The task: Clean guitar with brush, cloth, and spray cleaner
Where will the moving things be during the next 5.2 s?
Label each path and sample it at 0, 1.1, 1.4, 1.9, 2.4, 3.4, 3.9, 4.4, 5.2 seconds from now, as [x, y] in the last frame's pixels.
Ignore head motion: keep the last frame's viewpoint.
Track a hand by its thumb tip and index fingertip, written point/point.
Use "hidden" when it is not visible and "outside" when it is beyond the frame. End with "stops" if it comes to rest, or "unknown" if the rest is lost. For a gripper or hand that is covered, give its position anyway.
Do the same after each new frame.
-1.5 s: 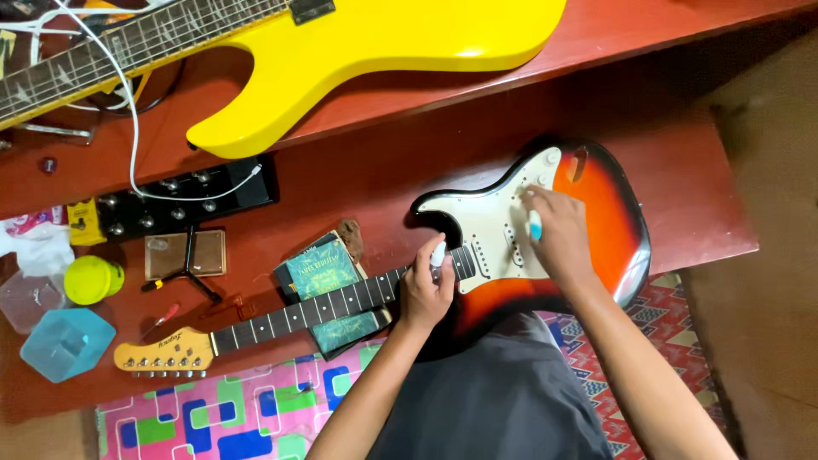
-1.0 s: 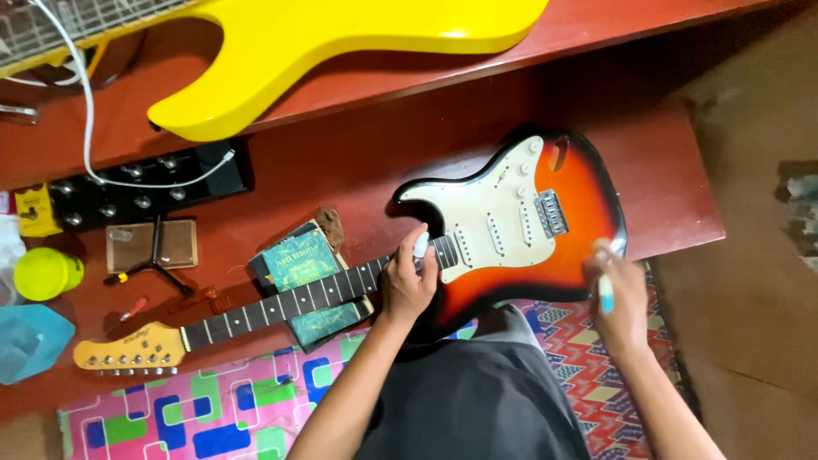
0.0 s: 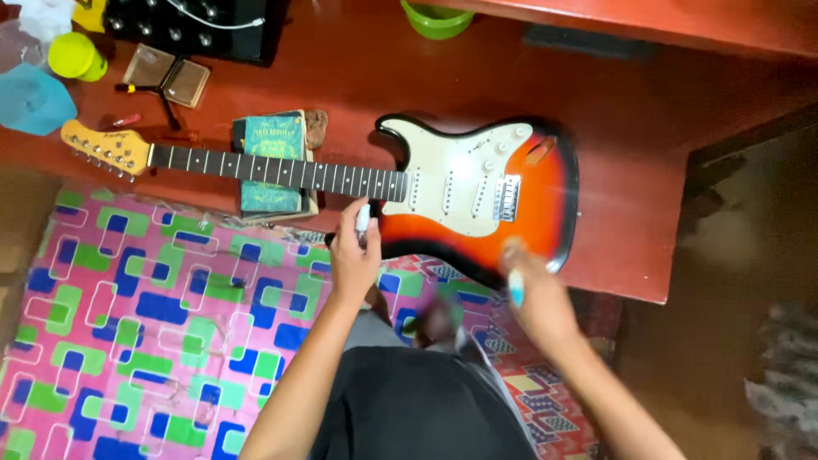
white paintbrush with teal tip: [515, 277] [390, 258] [423, 238] [458, 110] [407, 85] [509, 194] [503, 200] [438, 140] [417, 150]
small spray bottle with white cap: [362, 222] [364, 208] [355, 163] [359, 139] [352, 140] [347, 139] [349, 143] [337, 168] [331, 163]
left hand: [374, 223]/[368, 200] [363, 218]/[371, 195] [354, 171]/[369, 148] [356, 147]/[372, 122] [351, 146]/[362, 122] [347, 146]/[349, 121] [344, 155]/[349, 125] [327, 172]/[344, 154] [322, 166]/[342, 150]
right hand: [509, 268]/[501, 256] [394, 249]/[378, 234] [426, 244]/[420, 215] [433, 112]/[429, 108] [393, 97]/[385, 94] [490, 198]/[486, 197] [487, 195]/[479, 194] [420, 154]/[415, 142] [408, 163]/[410, 153]

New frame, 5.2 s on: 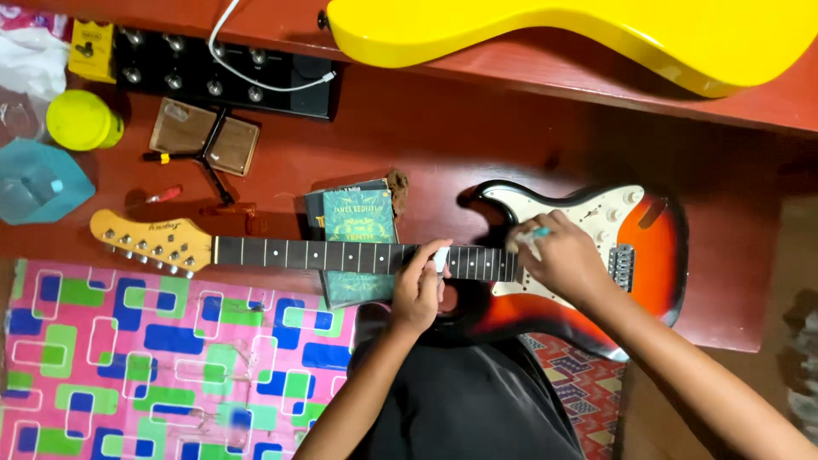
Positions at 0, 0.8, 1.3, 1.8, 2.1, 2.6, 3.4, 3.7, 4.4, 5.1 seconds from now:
white paintbrush with teal tip: [529, 236] [508, 212] [503, 231] [507, 238] [508, 229] [503, 235] [478, 222] [462, 234] [444, 217] [455, 215]
small spray bottle with white cap: [440, 261] [428, 258] [429, 260] [427, 268] [423, 270] [376, 241] [374, 236] [381, 229] [372, 231] [392, 273]
left hand: [429, 264]/[450, 244] [424, 266]/[431, 238] [421, 265]/[430, 237] [419, 264]/[433, 239] [417, 265]/[432, 242] [370, 249]/[387, 221] [370, 243]/[385, 218] [372, 240]/[391, 215] [362, 234]/[377, 211] [418, 271]/[404, 245]
right hand: [519, 251]/[521, 239] [499, 240]/[512, 235] [497, 236]/[497, 230] [496, 249]/[499, 241] [479, 241]/[477, 234] [478, 248]/[480, 232] [438, 241]/[438, 234] [429, 263]/[426, 249] [420, 240]/[426, 230] [414, 253]/[411, 241]

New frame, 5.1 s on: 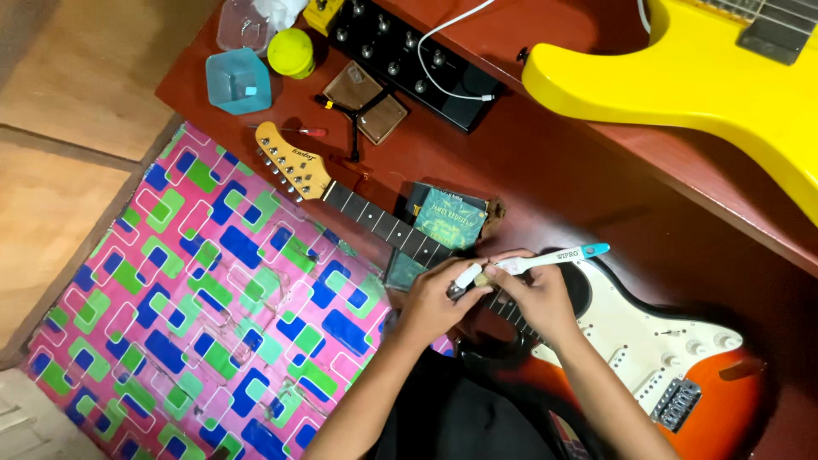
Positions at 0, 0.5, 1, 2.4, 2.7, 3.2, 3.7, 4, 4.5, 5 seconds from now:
white paintbrush with teal tip: [543, 259] [522, 308] [499, 293] [511, 262] [494, 274] [442, 281] [430, 246] [453, 242] [453, 248] [427, 250]
small spray bottle with white cap: [465, 279] [443, 303] [399, 272] [428, 266] [420, 267] [377, 238] [370, 237] [400, 258] [416, 263] [400, 258]
left hand: [488, 289]/[488, 260] [456, 306]/[458, 306] [406, 278]/[419, 269] [446, 272]/[447, 269] [435, 272]/[440, 266] [394, 241]/[400, 234] [384, 238]/[391, 229] [405, 262]/[411, 248] [419, 262]/[415, 262] [409, 255]/[409, 251]
right hand: [490, 273]/[492, 262] [460, 312]/[473, 298] [460, 289]/[467, 275] [452, 278]/[457, 255] [446, 283]/[451, 262] [420, 274]/[417, 266] [422, 252]/[427, 249] [426, 256]/[426, 244] [431, 264]/[424, 253] [403, 253]/[406, 251]

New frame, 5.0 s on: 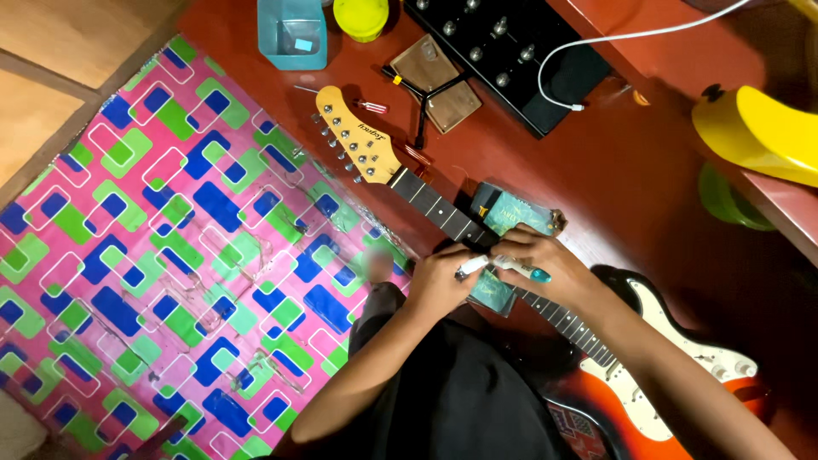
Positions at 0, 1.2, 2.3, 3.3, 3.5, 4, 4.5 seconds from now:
white paintbrush with teal tip: [518, 268] [500, 284] [522, 249] [523, 261] [510, 265] [510, 242] [495, 229]
small spray bottle with white cap: [470, 267] [420, 236] [461, 264] [451, 261] [416, 248] stops
left hand: [480, 265]/[482, 261] [437, 238]/[416, 247] [468, 260]/[476, 257] [460, 252]/[467, 243] [425, 241]/[433, 232] [421, 239]/[429, 234] [426, 239]/[422, 243]
right hand: [492, 268]/[491, 265] [471, 270]/[465, 261] [477, 256]/[485, 264] [477, 256]/[491, 268] [468, 264]/[481, 257] [480, 249]/[488, 246] [469, 229]/[477, 227]

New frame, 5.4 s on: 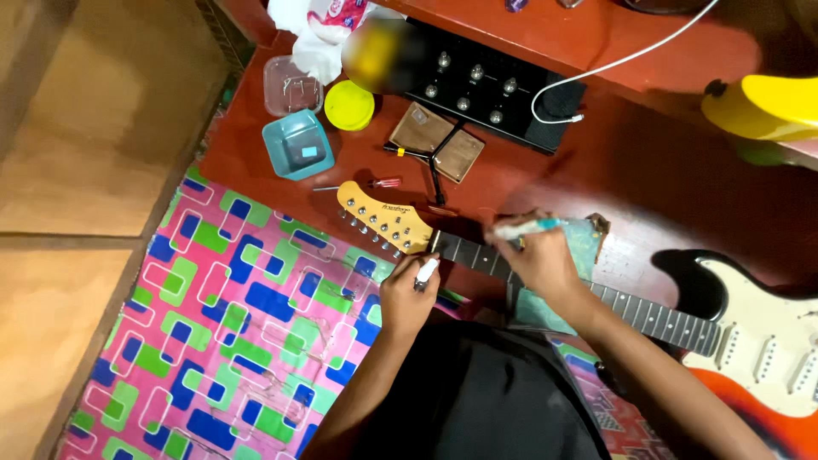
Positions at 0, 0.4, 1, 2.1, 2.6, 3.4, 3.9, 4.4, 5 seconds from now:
white paintbrush with teal tip: [524, 229] [488, 247] [493, 221] [365, 187] [400, 232] [388, 175] [359, 236] [371, 232] [382, 238]
small spray bottle with white cap: [426, 272] [390, 233] [326, 222] [292, 258] [312, 273] [316, 223] [338, 207] [336, 202] [346, 208]
left hand: [436, 262]/[437, 260] [404, 220]/[408, 214] [340, 208]/[342, 204] [300, 244]/[298, 240] [318, 263]/[318, 256] [333, 213]/[336, 218] [355, 211]/[355, 217] [355, 214]/[359, 212] [367, 220]/[360, 224]
right hand: [490, 236]/[496, 233] [461, 245]/[478, 250] [461, 224]/[463, 231] [360, 210]/[361, 203] [403, 242]/[395, 248] [359, 201]/[379, 199] [347, 212]/[349, 213] [354, 208]/[355, 214] [368, 215]/[368, 216]

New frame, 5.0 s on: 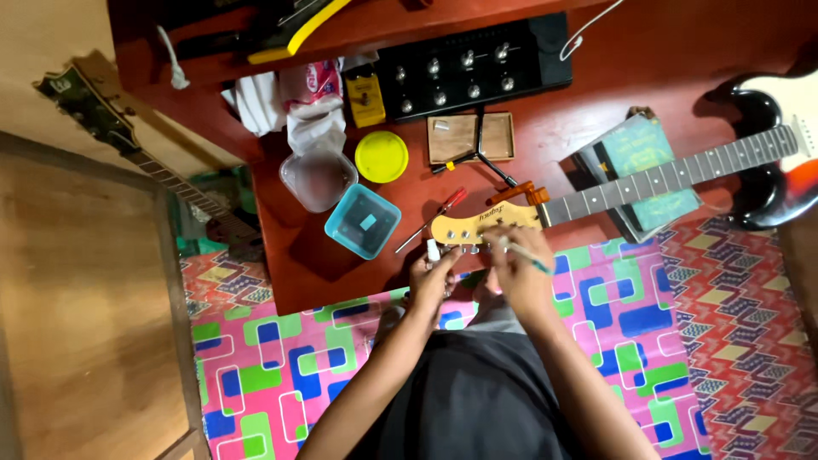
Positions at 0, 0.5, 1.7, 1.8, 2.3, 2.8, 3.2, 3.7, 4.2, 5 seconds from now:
white paintbrush with teal tip: [518, 249] [552, 243] [543, 313] [556, 291] [559, 287] [533, 288] [522, 292] [492, 293] [460, 295] [547, 136]
small spray bottle with white cap: [432, 253] [432, 256] [481, 274] [478, 272] [476, 290] [456, 272] [440, 260] [425, 262] [408, 276] [530, 183]
left hand: [462, 250]/[453, 258] [455, 245]/[456, 254] [480, 248]/[497, 255] [473, 249]/[492, 251] [476, 281]/[494, 283] [470, 267]/[453, 262] [448, 253]/[442, 257] [440, 259]/[431, 266] [411, 280]/[412, 258] [530, 183]/[532, 150]
right hand: [487, 239]/[488, 241] [517, 226]/[516, 230] [520, 288]/[517, 288] [528, 257]/[527, 261] [531, 273]/[527, 271] [511, 274]/[500, 271] [502, 265]/[495, 268] [480, 265]/[474, 267] [448, 275]/[447, 277] [546, 156]/[549, 134]

